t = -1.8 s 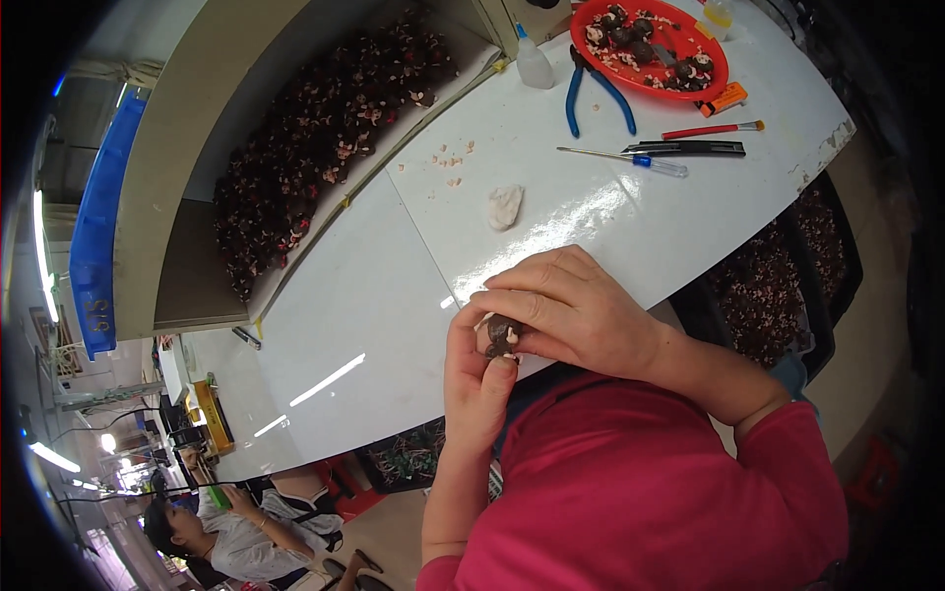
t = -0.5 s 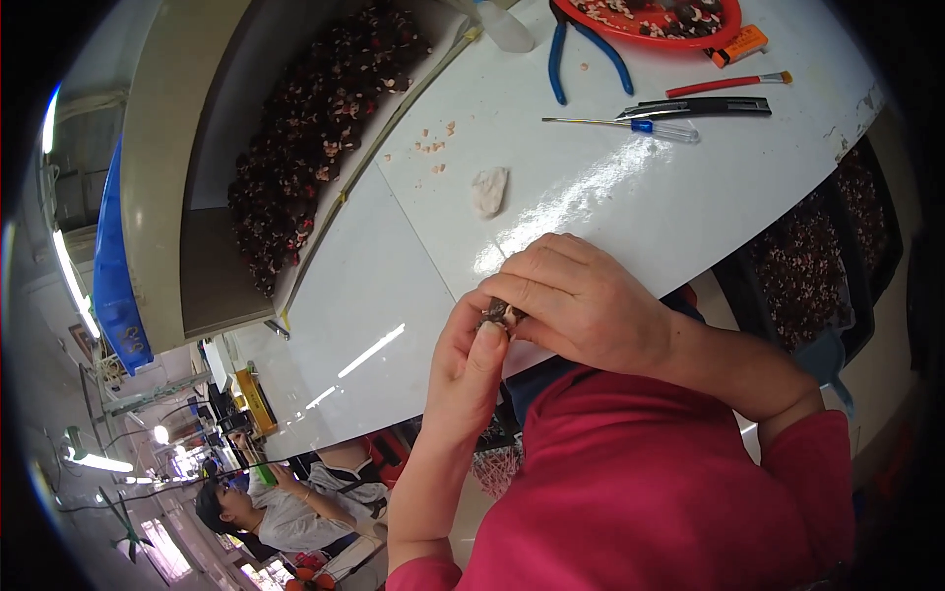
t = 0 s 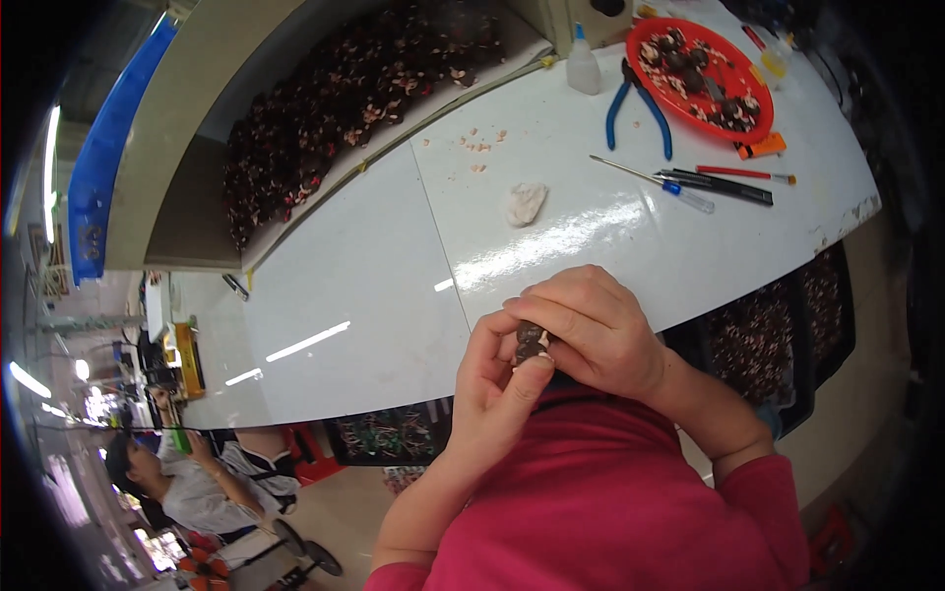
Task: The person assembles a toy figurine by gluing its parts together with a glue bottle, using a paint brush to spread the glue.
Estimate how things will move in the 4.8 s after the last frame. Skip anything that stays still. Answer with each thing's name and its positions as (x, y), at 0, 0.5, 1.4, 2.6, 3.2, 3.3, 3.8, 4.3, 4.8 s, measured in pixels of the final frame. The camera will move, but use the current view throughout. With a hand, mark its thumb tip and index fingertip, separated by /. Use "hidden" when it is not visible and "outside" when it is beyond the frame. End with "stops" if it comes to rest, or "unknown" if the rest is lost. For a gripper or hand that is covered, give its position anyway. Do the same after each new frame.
small dark brown toy figurine: (530, 343) (527, 314) (536, 299) (540, 319) (542, 319) (541, 317) (546, 316) (545, 322) (554, 314)
left hand: (540, 352)/(527, 311) (545, 334)/(540, 294) (564, 319)/(524, 277) (557, 332)/(527, 285) (566, 331)/(538, 289) (562, 329)/(533, 288) (561, 331)/(527, 296) (563, 335)/(527, 305) (566, 336)/(532, 308)
right hand: (540, 341)/(525, 307) (534, 328)/(527, 292) (527, 304)/(540, 277) (544, 319)/(555, 302) (543, 323)/(550, 298) (541, 322)/(549, 295) (527, 332)/(548, 295) (517, 335)/(548, 297) (536, 331)/(560, 301)

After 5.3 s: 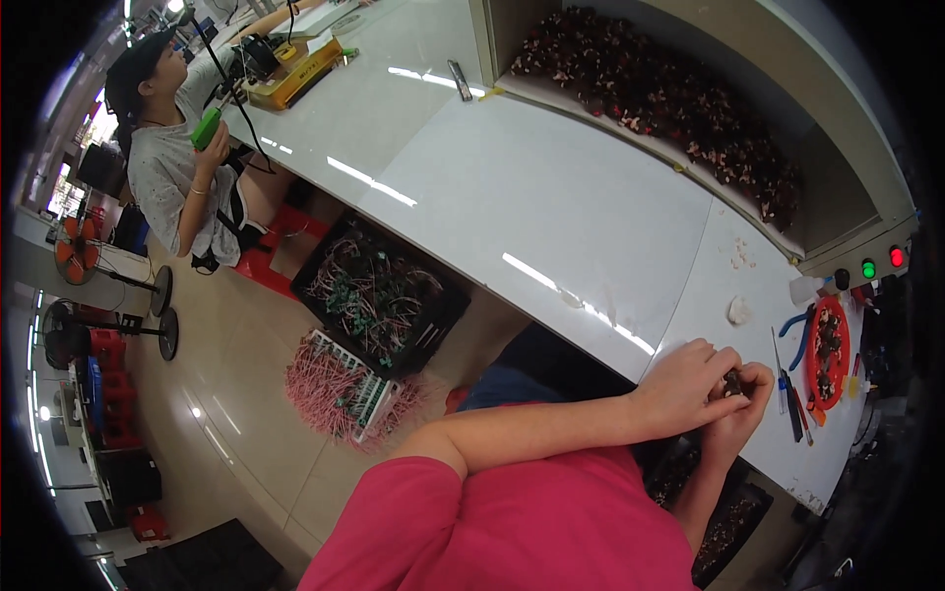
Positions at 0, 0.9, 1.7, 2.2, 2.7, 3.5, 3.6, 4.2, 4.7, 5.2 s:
small dark brown toy figurine: (731, 384) (735, 382) (744, 394) (725, 385) (725, 385) (729, 389) (732, 389) (736, 391) (743, 408) (746, 388)
left hand: (736, 404)/(729, 371) (741, 405)/(733, 372) (742, 412)/(740, 381) (727, 404)/(732, 366) (730, 402)/(732, 372) (735, 406)/(733, 376) (738, 406)/(738, 375) (736, 405)/(737, 378) (734, 424)/(724, 401) (741, 403)/(733, 383)
right hand: (717, 378)/(744, 378) (722, 377)/(746, 377) (720, 391)/(748, 389) (704, 378)/(735, 376) (712, 383)/(741, 376) (723, 392)/(741, 380) (724, 389)/(747, 380) (718, 386)/(748, 382) (733, 404)/(749, 406) (736, 383)/(752, 384)

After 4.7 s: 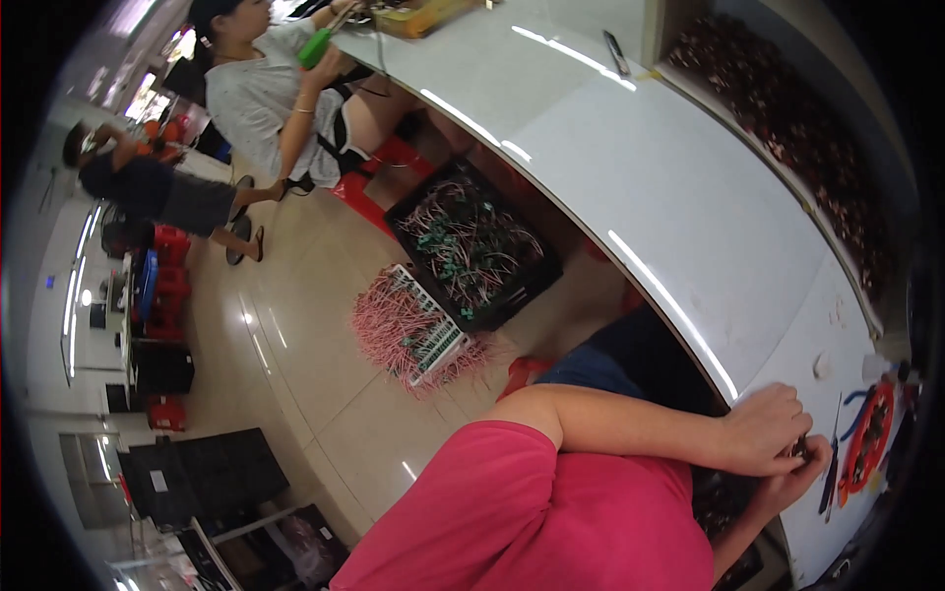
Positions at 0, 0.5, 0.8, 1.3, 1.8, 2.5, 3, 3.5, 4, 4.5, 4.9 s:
small dark brown toy figurine: (799, 446) (806, 428) (803, 425) (791, 440) (786, 435) (786, 417) (786, 421) (799, 412) (810, 403) (828, 407) (830, 404)
left hand: (789, 459)/(788, 433) (799, 441)/(798, 418) (799, 441)/(801, 415) (783, 452)/(790, 426) (778, 449)/(798, 423) (779, 435)/(798, 408) (779, 437)/(797, 412) (796, 428)/(807, 400) (812, 404)/(816, 387) (831, 400)/(834, 394) (841, 410)/(831, 388)
right hand: (790, 440)/(802, 447) (798, 420)/(810, 426) (794, 418)/(809, 428) (773, 439)/(796, 436) (775, 426)/(802, 431) (774, 416)/(808, 415) (776, 417)/(803, 422) (772, 435)/(814, 437) (796, 442)/(824, 446) (814, 418)/(840, 421) (814, 414)/(844, 415)

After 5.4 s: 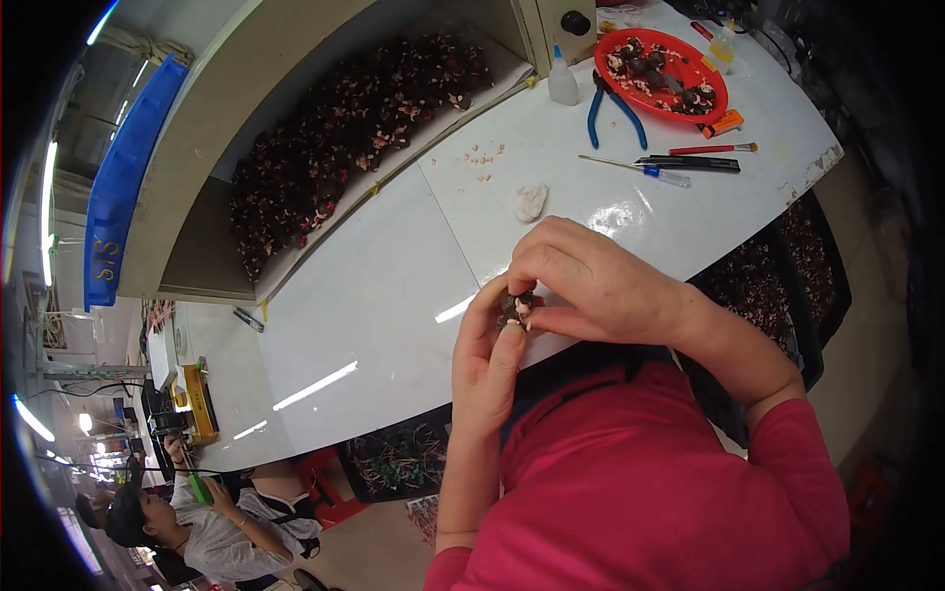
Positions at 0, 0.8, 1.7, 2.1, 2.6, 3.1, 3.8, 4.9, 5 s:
small dark brown toy figurine: (517, 307) (525, 293) (528, 290) (526, 294) (525, 295) (527, 313) (506, 325) (523, 317) (520, 321)
left hand: (511, 321)/(508, 272) (511, 300)/(502, 258) (516, 306)/(516, 261) (521, 308)/(518, 264) (522, 309)/(517, 267) (539, 334)/(502, 304) (512, 354)/(487, 330) (529, 348)/(502, 326) (524, 355)/(495, 334)
right hand: (535, 315)/(525, 288) (536, 296)/(526, 272) (541, 302)/(548, 272) (540, 305)/(546, 277) (542, 303)/(540, 279) (539, 319)/(538, 294) (529, 324)/(527, 299) (544, 314)/(541, 291) (541, 316)/(539, 293)

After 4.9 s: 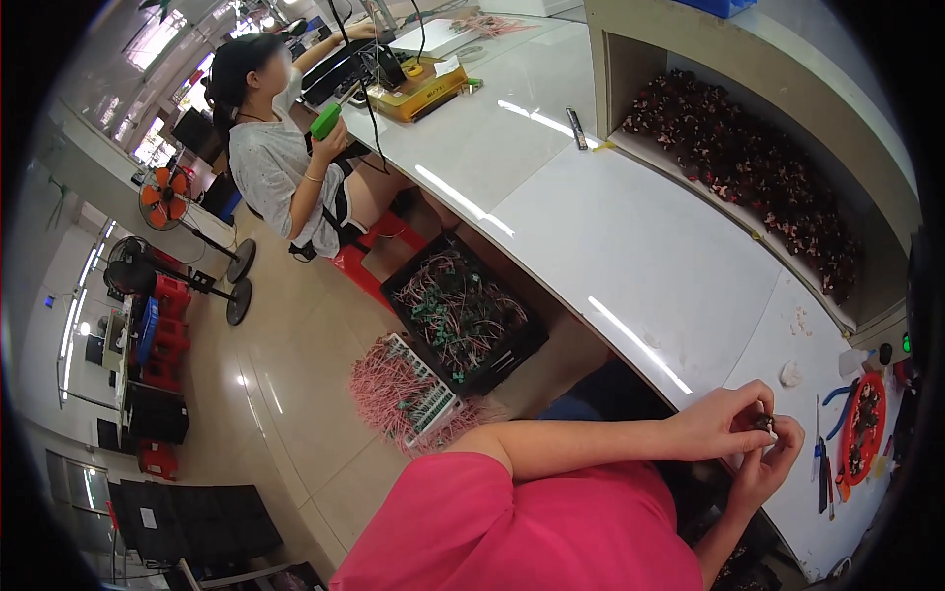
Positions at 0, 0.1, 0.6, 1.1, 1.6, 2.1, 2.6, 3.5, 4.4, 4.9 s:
small dark brown toy figurine: (763, 423) (763, 423) (769, 422) (756, 418) (765, 419) (768, 418) (765, 426) (774, 412) (789, 424) (771, 417)
left hand: (760, 442)/(763, 413) (761, 442)/(761, 412) (766, 441)/(770, 413) (751, 434)/(760, 405) (766, 438)/(767, 408) (767, 438)/(767, 408) (753, 443)/(762, 409) (766, 425)/(784, 365) (780, 441)/(800, 402) (770, 443)/(784, 401)
right hand: (756, 434)/(774, 426) (757, 434)/(774, 425) (763, 432)/(782, 424) (749, 430)/(770, 421) (761, 429)/(776, 422) (765, 430)/(781, 422) (749, 433)/(772, 423) (769, 417)/(795, 401) (781, 430)/(810, 421) (756, 416)/(786, 413)

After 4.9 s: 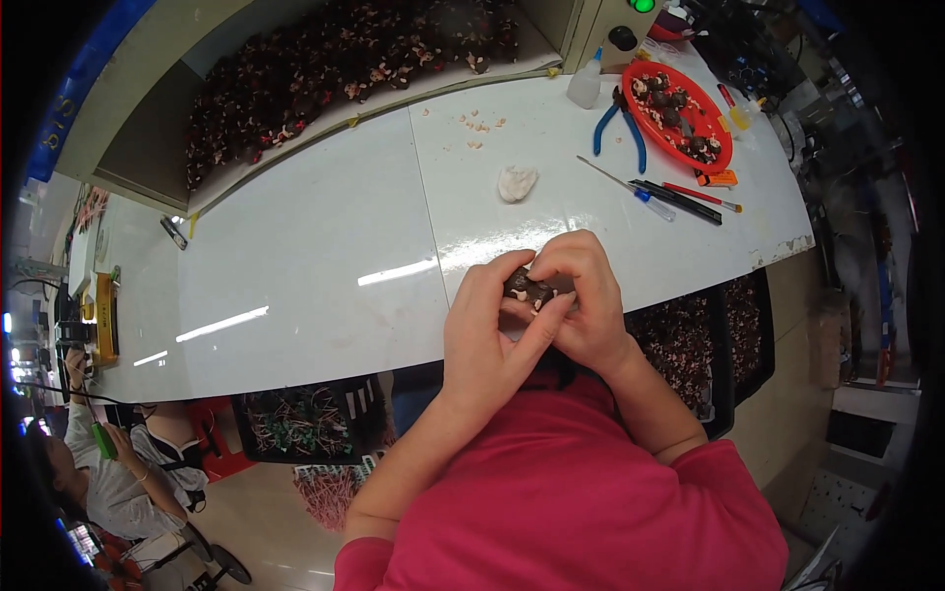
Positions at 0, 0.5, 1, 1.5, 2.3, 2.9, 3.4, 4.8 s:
small dark brown toy figurine: (530, 288) (510, 302) (496, 304) (491, 294) (477, 293) (480, 296) (489, 296) (498, 309)
left hand: (561, 305)/(529, 256) (539, 311)/(511, 276) (521, 313)/(489, 274) (476, 316)/(469, 270) (460, 312)/(460, 269) (476, 321)/(462, 271) (464, 299)/(473, 260) (461, 297)/(490, 278)
right hand: (512, 305)/(540, 271) (489, 318)/(517, 284) (484, 329)/(504, 293) (487, 322)/(508, 290) (491, 321)/(501, 302) (500, 314)/(512, 297) (497, 332)/(508, 289) (488, 335)/(506, 296)

